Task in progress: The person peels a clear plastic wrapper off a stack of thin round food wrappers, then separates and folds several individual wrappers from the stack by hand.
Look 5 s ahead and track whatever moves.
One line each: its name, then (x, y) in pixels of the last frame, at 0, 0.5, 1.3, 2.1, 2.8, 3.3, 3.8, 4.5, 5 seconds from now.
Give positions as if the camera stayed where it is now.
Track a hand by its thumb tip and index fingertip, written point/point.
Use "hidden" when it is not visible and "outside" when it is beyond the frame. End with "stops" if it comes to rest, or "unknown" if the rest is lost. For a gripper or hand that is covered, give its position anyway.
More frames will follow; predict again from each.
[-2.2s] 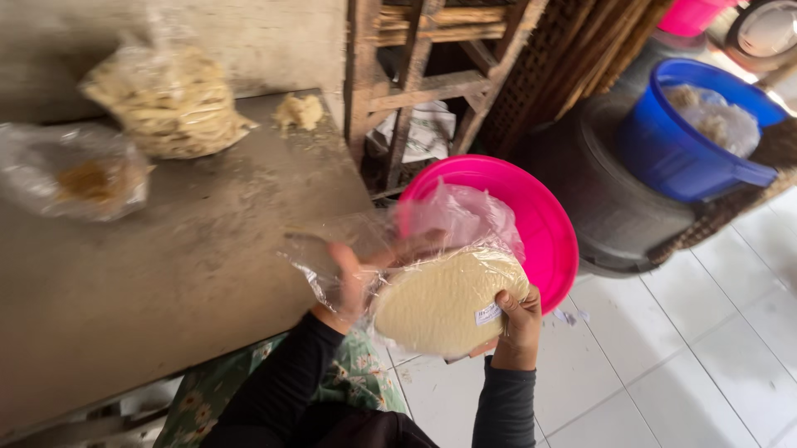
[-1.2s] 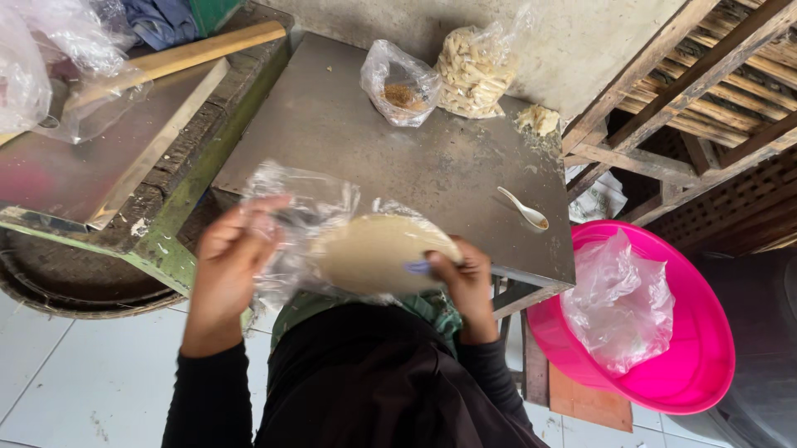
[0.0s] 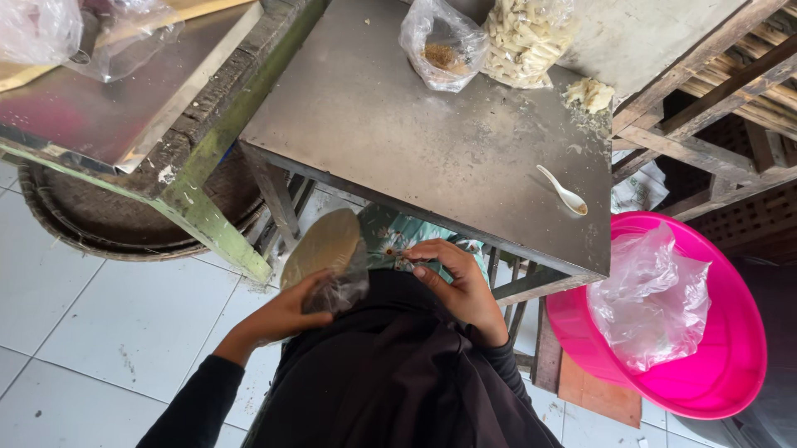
stack of thin round food wrappers: (320, 255) (353, 296) (375, 256) (411, 228) (482, 244) (598, 218) (616, 212) (603, 214) (553, 213)
clear plastic packaging bag: (339, 274) (373, 277) (419, 287) (423, 212) (374, 165) (351, 111) (336, 75) (296, 118) (324, 105)
left hand: (331, 318)/(329, 272) (362, 220)/(361, 190) (488, 245)/(503, 217) (331, 193)/(342, 173) (234, 82)/(235, 53) unknown
right hand: (414, 272)/(409, 257) (427, 280)/(422, 273) (396, 320)/(388, 298) (483, 240)/(480, 227) (570, 249)/(567, 229) (665, 251)/(660, 237) (672, 264)/(673, 251) (663, 263)/(664, 249) (609, 250)/(613, 232)

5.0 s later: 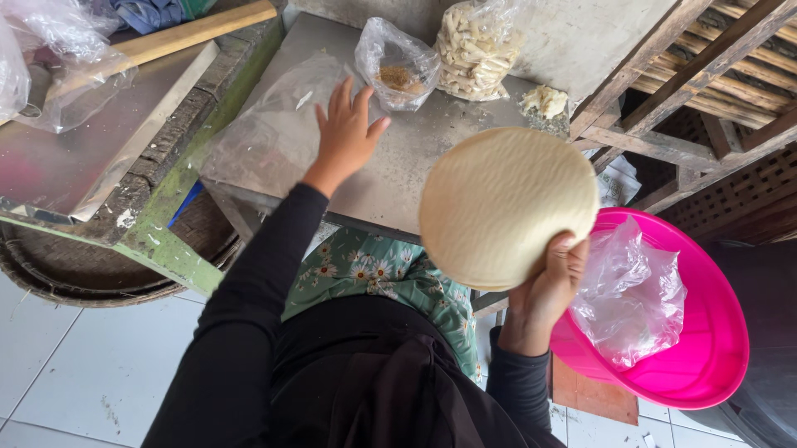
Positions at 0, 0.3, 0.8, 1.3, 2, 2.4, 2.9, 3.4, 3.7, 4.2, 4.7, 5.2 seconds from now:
stack of thin round food wrappers: (508, 208) (408, 214) (345, 228) (3, 279) outside (178, 224) (395, 221) (392, 212) (386, 209) (385, 207) (392, 211) (396, 206)
white soup spoon: (525, 194) (525, 194) (504, 184) (429, 162) (95, 128) (79, 128) stops
left hand: (389, 122)/(371, 95) (367, 212)/(391, 197) (313, 243)/(349, 212) (207, 261)/(238, 237) (183, 275)/(211, 259) (295, 247)/(319, 235) (379, 225)/(402, 215) (332, 246)/(372, 199) (333, 252)/(373, 200) (339, 255)/(375, 202) (363, 262)/(385, 205) (414, 267)/(387, 206)
right hand: (564, 236)/(566, 219) (448, 264)/(440, 255) (511, 190)/(513, 170) (432, 169)/(427, 159) (123, 155)/(60, 133) (255, 170)/(248, 160) (382, 288)/(391, 254) (398, 278)/(396, 265) (394, 286)/(396, 264) (394, 285)/(397, 264) (405, 281)/(408, 267) (413, 270)/(415, 266)

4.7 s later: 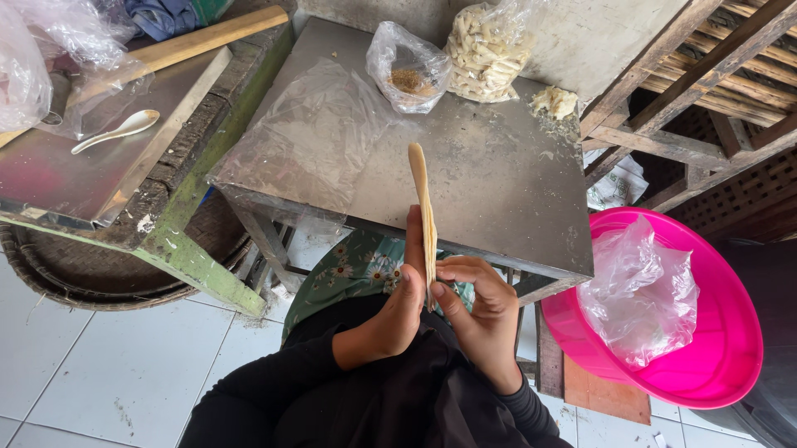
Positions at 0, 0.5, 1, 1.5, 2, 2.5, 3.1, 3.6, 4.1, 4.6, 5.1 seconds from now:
stack of thin round food wrappers: (425, 218) (428, 213) (392, 212) (340, 214) (323, 208) (397, 207) (425, 208) (423, 203) (419, 204) (426, 206) (436, 216)
single thin round food wrapper: hidden hidden (407, 212) (437, 182) (484, 193) stops
left hand: (399, 268)/(415, 212) (447, 275)/(418, 213) (376, 236)/(385, 202) (277, 209)/(299, 186) (277, 209)/(296, 184) (376, 229)/(383, 188) (387, 255)/(418, 201) (423, 255)/(416, 205) (424, 262)/(414, 209) (399, 254)/(418, 211) (409, 254)/(416, 222)
right hand: (435, 288)/(439, 274) (443, 277)/(445, 273) (415, 221)/(420, 215) (475, 145)/(480, 160) (518, 174)/(533, 173) (417, 257)/(427, 230) (430, 269)/(434, 255) (438, 263)/(436, 258) (450, 240)/(447, 235) (418, 264)/(427, 251) (417, 270)/(430, 253)

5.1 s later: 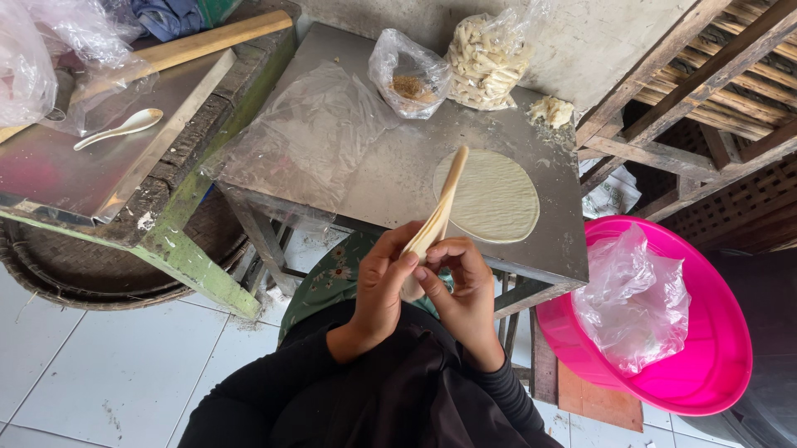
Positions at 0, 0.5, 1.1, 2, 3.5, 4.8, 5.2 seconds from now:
stack of thin round food wrappers: (438, 218) (447, 224) (448, 230) (415, 216) (311, 210) (347, 220) (351, 223)
single thin round food wrapper: hidden hidden hidden (425, 219) (486, 145) (480, 199) (484, 198)
left hand: (411, 255)/(418, 223) (434, 270)/(432, 248) (429, 264)/(417, 226) (429, 267)/(394, 210) (257, 213)/(281, 192) (303, 217)/(322, 199) (308, 219)/(325, 200)
right hand: (418, 271)/(432, 254) (442, 269)/(457, 252) (431, 283)/(451, 264) (420, 234)/(427, 226) (549, 104)/(531, 105) (513, 181)/(524, 182) (517, 182)/(530, 183)

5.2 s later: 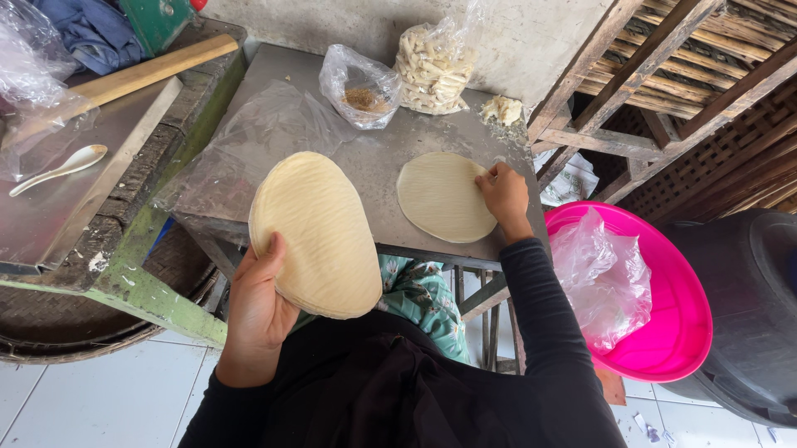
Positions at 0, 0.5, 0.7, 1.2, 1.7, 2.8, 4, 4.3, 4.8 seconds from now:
stack of thin round food wrappers: (315, 235) (329, 210) (353, 209) (368, 204) (376, 208) (272, 228) (279, 227) (286, 230) (321, 219)
single thin round food wrapper: hidden hidden hidden hidden (379, 222) (514, 156) (447, 198) stops
left hand: (270, 236)/(287, 216) (315, 223)/(313, 194) (333, 220)/(340, 188) (331, 234)/(357, 193) (376, 238)/(372, 203) (213, 236)/(228, 210) (235, 236)/(243, 207) (243, 236)/(252, 207) (297, 230)/(295, 197)
right hand: (478, 178)/(491, 178) (459, 200)/(468, 188) (367, 276)/(372, 241) (370, 262)/(377, 242) (388, 224)/(393, 215) (531, 94)/(515, 98) (480, 180)/(487, 174) (479, 183)/(493, 173) (486, 175)/(497, 165)

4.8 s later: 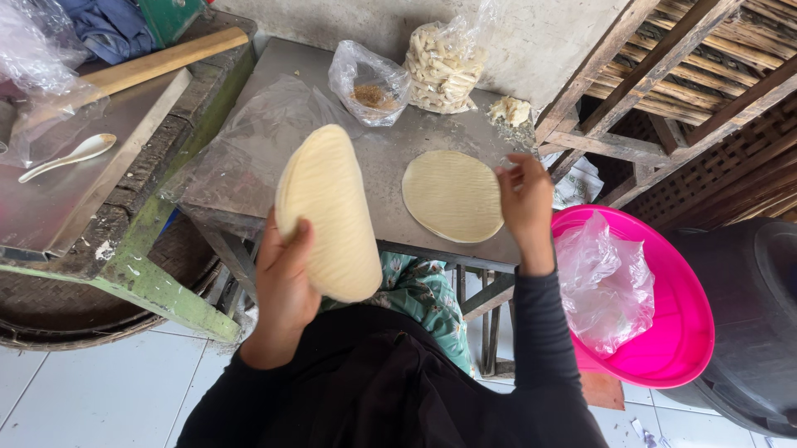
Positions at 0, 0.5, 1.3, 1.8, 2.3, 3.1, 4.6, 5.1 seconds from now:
stack of thin round food wrappers: (329, 214) (380, 204) (376, 207) (380, 209) (379, 210) (396, 205) (395, 206) (378, 219)
single thin round food wrapper: hidden hidden hidden (387, 223) (387, 218) (402, 211) stops
left hand: (305, 224)/(303, 191) (320, 238)/(369, 192) (324, 254)/(360, 197) (383, 245)/(368, 202) (378, 242)/(368, 202) (390, 251)/(388, 208) (391, 254)/(383, 210) (369, 243)/(366, 205)
right hand: (494, 174)/(505, 165) (377, 271)/(382, 237) (379, 255)/(383, 241) (398, 245)/(394, 240) (400, 245)/(389, 245) (410, 247)/(402, 244) (408, 257)/(399, 253) (420, 232)/(406, 232)

